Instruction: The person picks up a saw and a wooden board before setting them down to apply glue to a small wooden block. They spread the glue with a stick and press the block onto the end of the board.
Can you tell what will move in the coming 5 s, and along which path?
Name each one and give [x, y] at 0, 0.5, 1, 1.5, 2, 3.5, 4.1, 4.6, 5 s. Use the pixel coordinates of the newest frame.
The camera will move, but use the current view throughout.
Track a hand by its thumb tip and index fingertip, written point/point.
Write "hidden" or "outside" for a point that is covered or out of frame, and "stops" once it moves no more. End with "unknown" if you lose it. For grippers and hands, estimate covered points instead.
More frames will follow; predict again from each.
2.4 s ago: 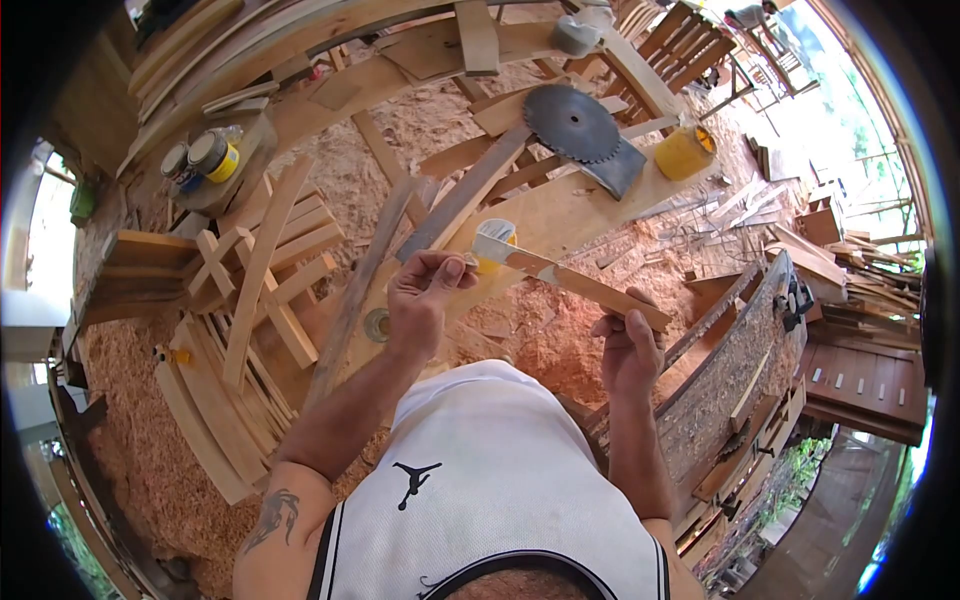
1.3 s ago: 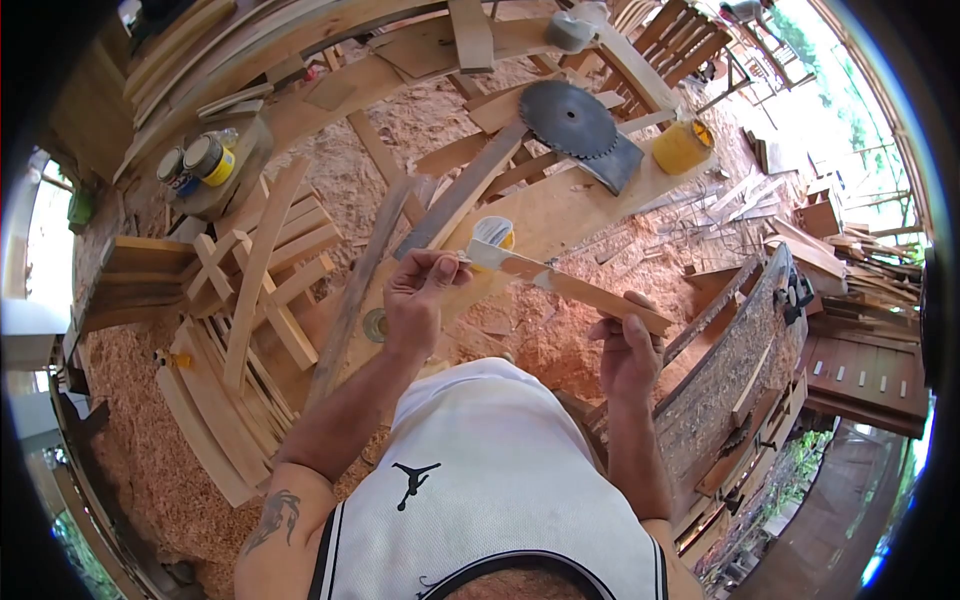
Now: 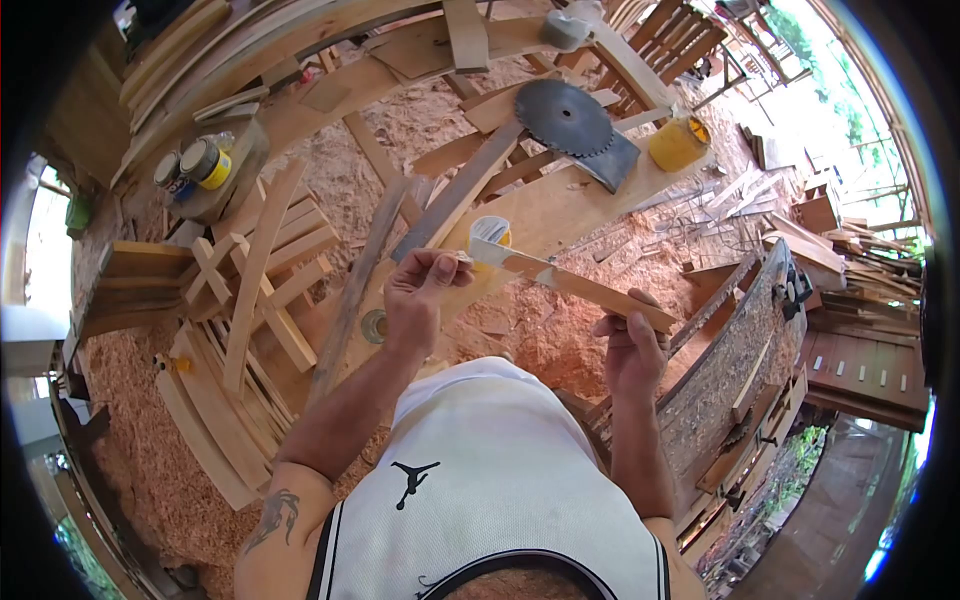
flat wooden glue stick: [573, 285] [586, 266] [523, 241] [525, 246] [522, 235] [219, 548] [162, 570] [134, 527] [114, 481]
yellow glue tub with peeled foil lid: [487, 244] [487, 244] [487, 244] [487, 244] [497, 244] [242, 599] outside [139, 563] [113, 516]
tiny pale wooden block: [463, 258] [436, 256] [419, 272] [380, 311] [402, 453] outside outside [163, 592] [120, 544]
left hand: [447, 257]/[455, 260] [423, 257]/[428, 258] [410, 274]/[414, 276] [371, 315]/[375, 316] [396, 462]/[401, 460] outside outside [164, 595]/[165, 594] [121, 546]/[122, 546]
right hand: [637, 315]/[631, 289] [625, 285]/[623, 271] [517, 249]/[526, 239] [491, 279]/[513, 241] [478, 261]/[493, 230] [255, 570]/[235, 552] [190, 589]/[177, 574] [153, 547]/[144, 531] [128, 503]/[121, 484]

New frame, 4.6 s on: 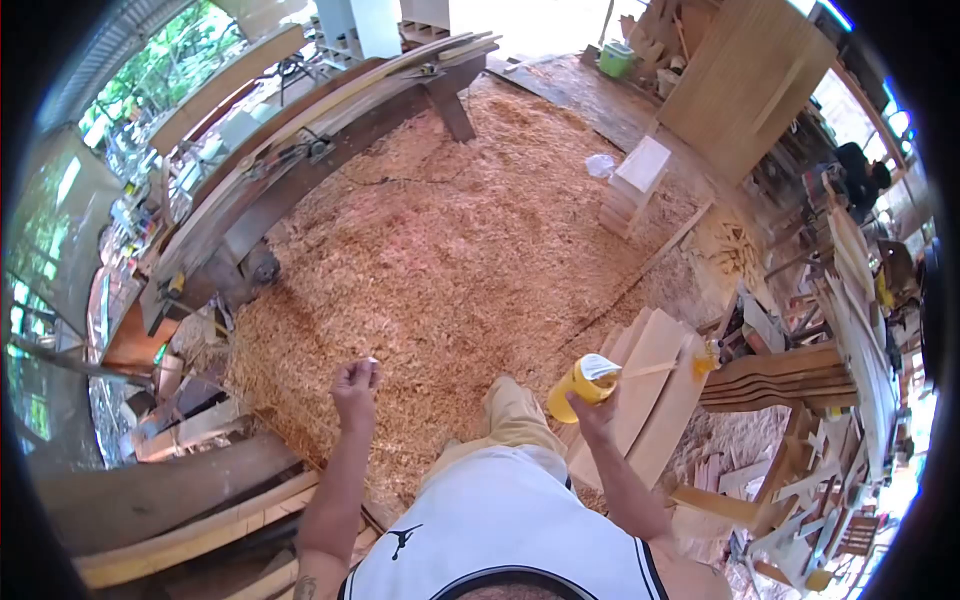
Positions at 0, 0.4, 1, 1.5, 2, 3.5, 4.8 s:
flat wooden glue stick: [641, 372] [655, 295] [627, 133] [642, 77] [624, 54] [443, 13] [435, 20]
yellow glue tub with peeled foil lid: [583, 387] [610, 311] [589, 150] [611, 92] [603, 69] [441, 24] [434, 32]
tiny pale wooden block: [372, 360] [451, 225] [482, 123] [523, 51] [513, 34] [466, 28] [469, 24]
left hand: [363, 361]/[367, 364] [443, 225]/[445, 228] [477, 121]/[479, 125] [520, 50]/[521, 53] [510, 33]/[511, 35] [465, 26]/[467, 29] [469, 23]/[471, 25]
right hand: [570, 394]/[600, 372] [599, 310]/[628, 298] [581, 150]/[601, 144] [603, 88]/[626, 88] [599, 67]/[612, 65] [446, 23]/[441, 18] [442, 30]/[430, 23]

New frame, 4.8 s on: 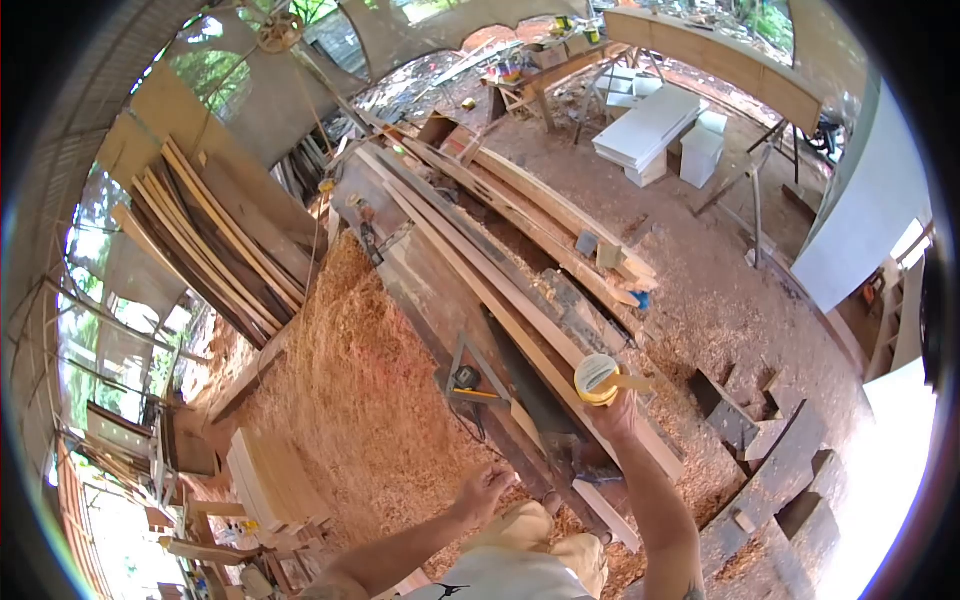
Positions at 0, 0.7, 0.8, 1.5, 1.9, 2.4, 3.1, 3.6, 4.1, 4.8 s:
tiny pale wooden block: [514, 475] [625, 505] [643, 519] hidden hidden [698, 533] [692, 531] [688, 530] stops
long pale board with pointed end: [507, 318] [507, 318] [507, 318] [507, 318] [507, 318] [580, 416] [584, 421] stops
left hand: [510, 476]/[511, 480] [619, 499]/[620, 501] [640, 512]/[641, 513] [669, 530]/[673, 524] [663, 510]/[668, 502] [682, 519]/[693, 512] [688, 526]/[708, 511] [688, 524]/[708, 507] [687, 523]/[706, 506] [688, 518]/[702, 498]
right hand: [587, 404]/[621, 367] [647, 516]/[635, 514] [658, 527]/[643, 524] [689, 542]/[682, 542] [704, 551]/[702, 551] [701, 536]/[704, 534] [700, 535]/[695, 534] [692, 533]/[686, 534] stops

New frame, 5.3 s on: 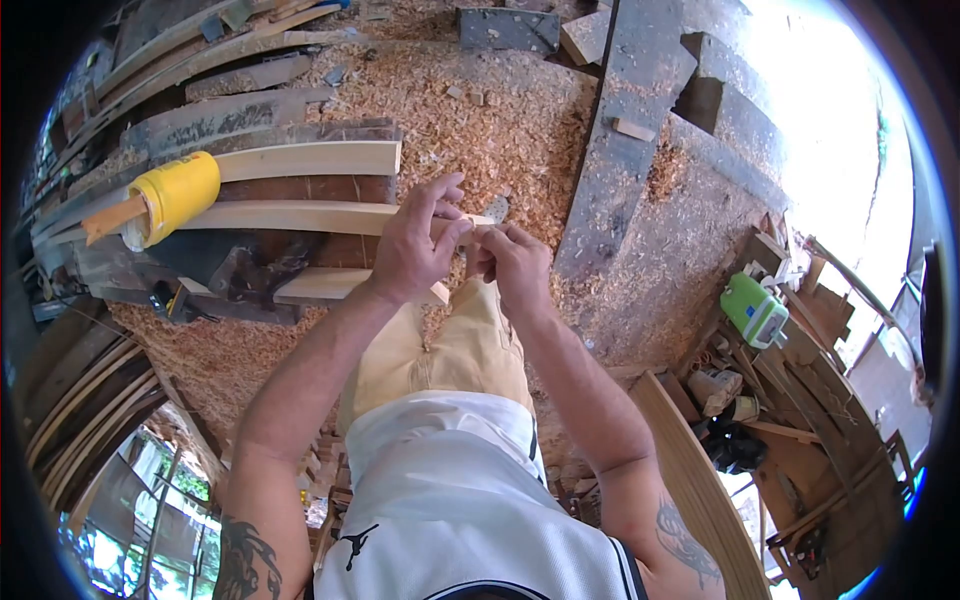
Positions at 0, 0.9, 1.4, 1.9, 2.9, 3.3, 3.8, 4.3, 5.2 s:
left hand: [465, 221]/[457, 174] [468, 223]/[459, 176] [469, 222]/[461, 176] [467, 220]/[470, 184] [469, 218]/[475, 196] [462, 220]/[473, 212] [465, 222]/[475, 212] [464, 218]/[476, 212] [481, 231]/[481, 221]
right hand: [483, 227]/[478, 238] [485, 229]/[482, 240] [532, 228]/[526, 235] [517, 232]/[521, 228] [503, 234]/[508, 231] [502, 231]/[508, 230] [493, 234]/[498, 228] [493, 229]/[495, 222] [499, 229]/[499, 221]

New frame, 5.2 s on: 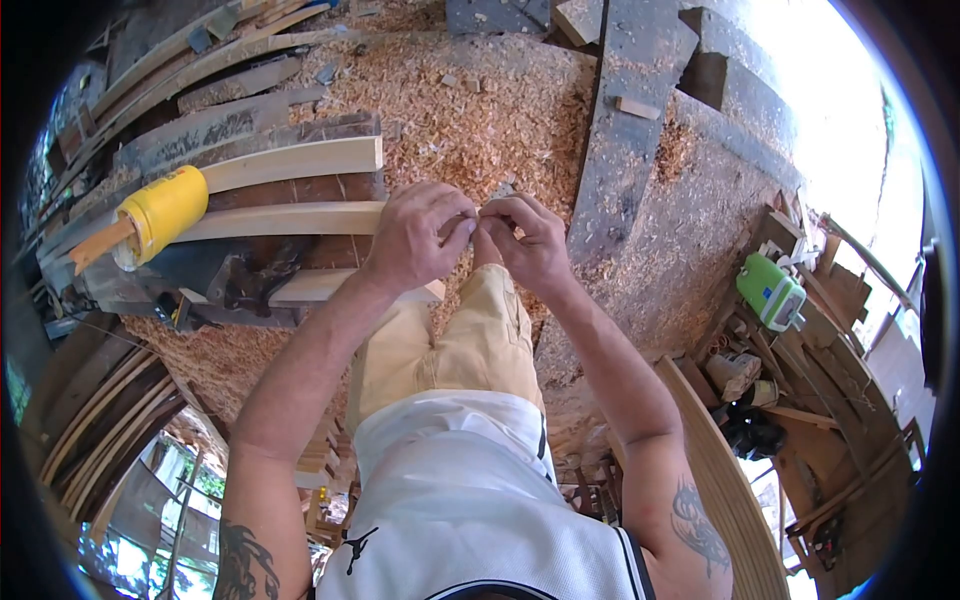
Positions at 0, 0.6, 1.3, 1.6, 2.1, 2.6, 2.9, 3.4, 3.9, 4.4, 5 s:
left hand: [469, 222]/[467, 212] [458, 244]/[468, 209] [454, 235]/[465, 206] [452, 211]/[450, 206] [457, 212]/[452, 207] [460, 212]/[452, 205] [463, 209]/[451, 206] [467, 210]/[455, 209] [457, 243]/[469, 210] stops

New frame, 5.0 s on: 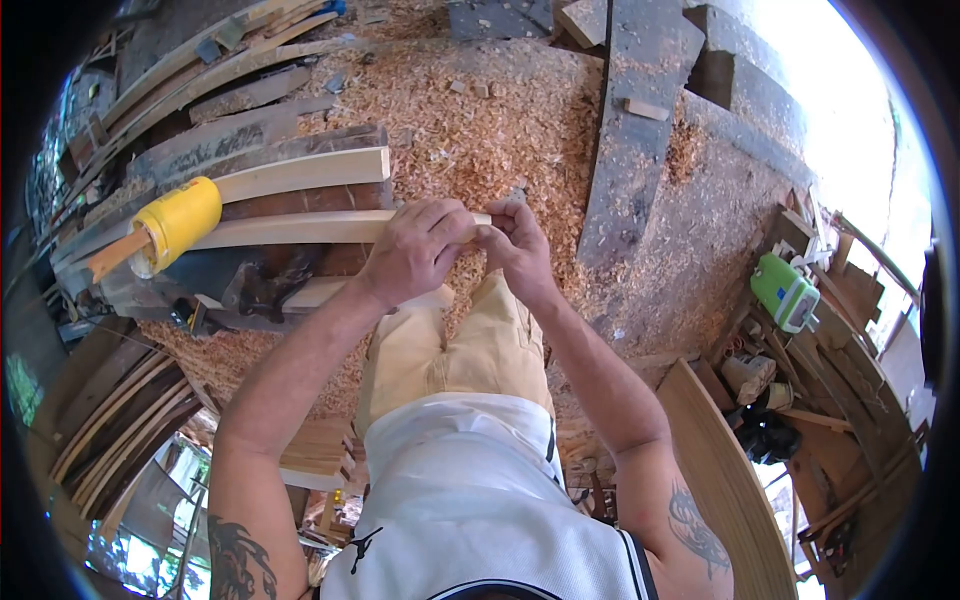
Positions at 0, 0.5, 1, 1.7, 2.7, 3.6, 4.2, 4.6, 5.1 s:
flat wooden glue stick: [120, 252] [120, 252] [120, 252] [120, 252] [120, 252] [115, 284] [100, 293] [129, 325] [87, 339]
long pale board with pointed end: [252, 229] [247, 233] [213, 241] [194, 249] [206, 249] stops
left hand: [461, 249]/[469, 222] [450, 247]/[441, 204] [386, 253]/[383, 233] [353, 310]/[343, 287] [317, 289]/[305, 275] [152, 266]/[109, 273] stops
right hand: [481, 229]/[488, 207] [504, 234]/[500, 203] [478, 202]/[475, 181] [182, 305]/[142, 276] [264, 284]/[237, 245] [118, 296]/[99, 285] [100, 308]/[90, 295] [150, 333]/[122, 344] [94, 350]/[83, 342]

